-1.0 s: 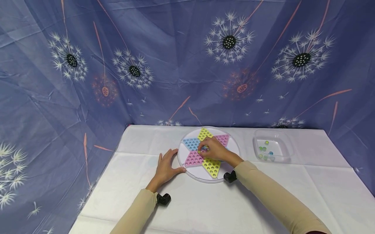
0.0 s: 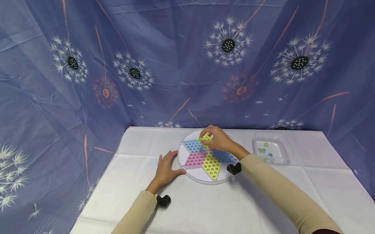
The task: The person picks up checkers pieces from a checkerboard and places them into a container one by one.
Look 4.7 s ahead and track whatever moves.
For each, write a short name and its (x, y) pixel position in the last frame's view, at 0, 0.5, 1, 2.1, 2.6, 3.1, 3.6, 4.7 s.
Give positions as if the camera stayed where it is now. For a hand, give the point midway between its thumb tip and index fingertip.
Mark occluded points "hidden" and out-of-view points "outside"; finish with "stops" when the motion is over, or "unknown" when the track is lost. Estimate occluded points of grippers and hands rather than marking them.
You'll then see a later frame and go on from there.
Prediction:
small yellow-green glass marble: (200, 140) (202, 138) (206, 139) (240, 132) (260, 134) (261, 136) (261, 139) (261, 140)
right hand: (204, 141) (206, 140) (209, 140) (243, 133) (263, 134) (265, 136) (264, 139) (264, 141)

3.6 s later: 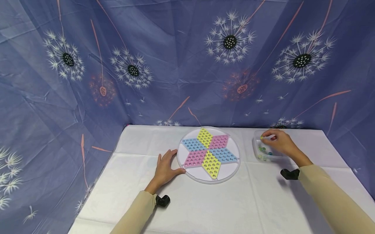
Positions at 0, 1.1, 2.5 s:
right hand: (265, 139) (264, 140) (263, 129)

